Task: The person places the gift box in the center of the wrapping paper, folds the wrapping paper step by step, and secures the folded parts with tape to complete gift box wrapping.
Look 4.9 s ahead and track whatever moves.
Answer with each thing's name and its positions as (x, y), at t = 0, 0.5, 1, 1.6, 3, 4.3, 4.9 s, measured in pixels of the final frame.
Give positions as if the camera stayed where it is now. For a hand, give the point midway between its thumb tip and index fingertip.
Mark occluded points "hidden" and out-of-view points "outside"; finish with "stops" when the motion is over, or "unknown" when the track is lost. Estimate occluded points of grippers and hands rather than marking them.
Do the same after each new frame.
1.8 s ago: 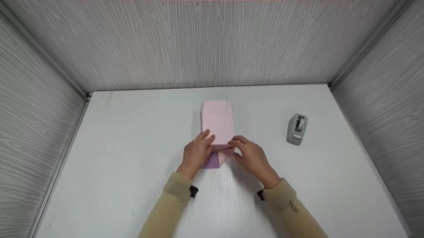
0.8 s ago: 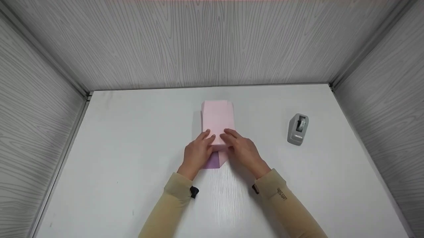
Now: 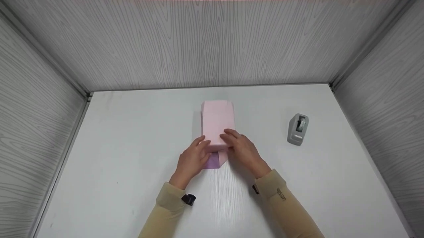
left hand: (207, 144) (201, 148) (200, 145) (200, 146) (201, 157) (201, 165) (202, 150)

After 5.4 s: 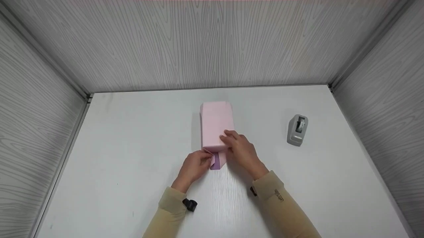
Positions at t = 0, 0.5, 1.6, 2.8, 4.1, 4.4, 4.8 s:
left hand: (209, 155) (211, 159) (212, 163) (213, 172) (216, 165) (218, 162) (217, 160)

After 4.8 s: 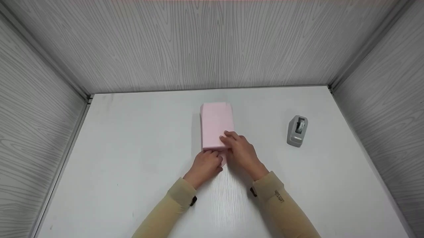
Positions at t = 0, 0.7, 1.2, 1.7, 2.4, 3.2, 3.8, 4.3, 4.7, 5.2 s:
left hand: (217, 161) (219, 156) (219, 155) (218, 154) (219, 145) (217, 144) (208, 143) (212, 145) stops

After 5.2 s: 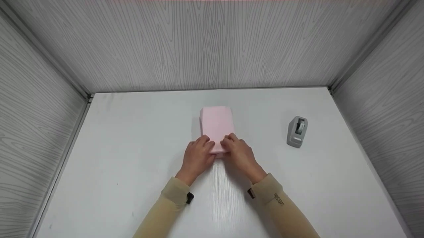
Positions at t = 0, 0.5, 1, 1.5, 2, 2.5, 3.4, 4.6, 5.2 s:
right hand: (221, 144) (220, 144) (219, 145) (220, 145) (241, 140) (289, 132) (298, 133) (300, 134) (299, 139)

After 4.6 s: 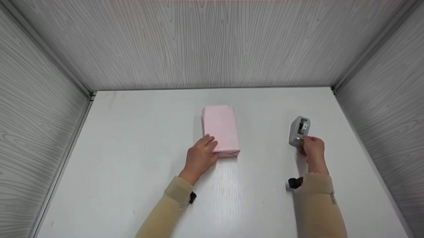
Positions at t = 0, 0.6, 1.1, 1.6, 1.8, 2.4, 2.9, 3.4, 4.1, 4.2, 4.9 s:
strip of clear tape: hidden (299, 141) (298, 146) (299, 144) (299, 143) (298, 144) (299, 146) (287, 148) (241, 158) (237, 157) (223, 156)
right hand: (302, 134) (301, 139) (297, 142) (296, 144) (296, 144) (297, 144) (299, 147) (283, 146) (239, 155) (234, 156) (220, 155)

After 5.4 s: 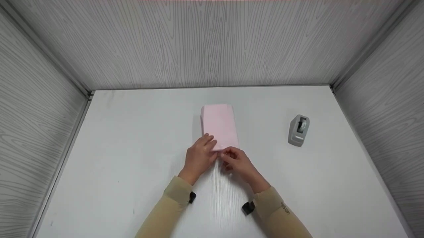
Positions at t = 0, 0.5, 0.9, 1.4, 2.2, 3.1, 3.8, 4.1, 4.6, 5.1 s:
right hand: (217, 152) (217, 150) (218, 150) (218, 154) (218, 155) (218, 154) (224, 156) (235, 151) (233, 133) (233, 134)

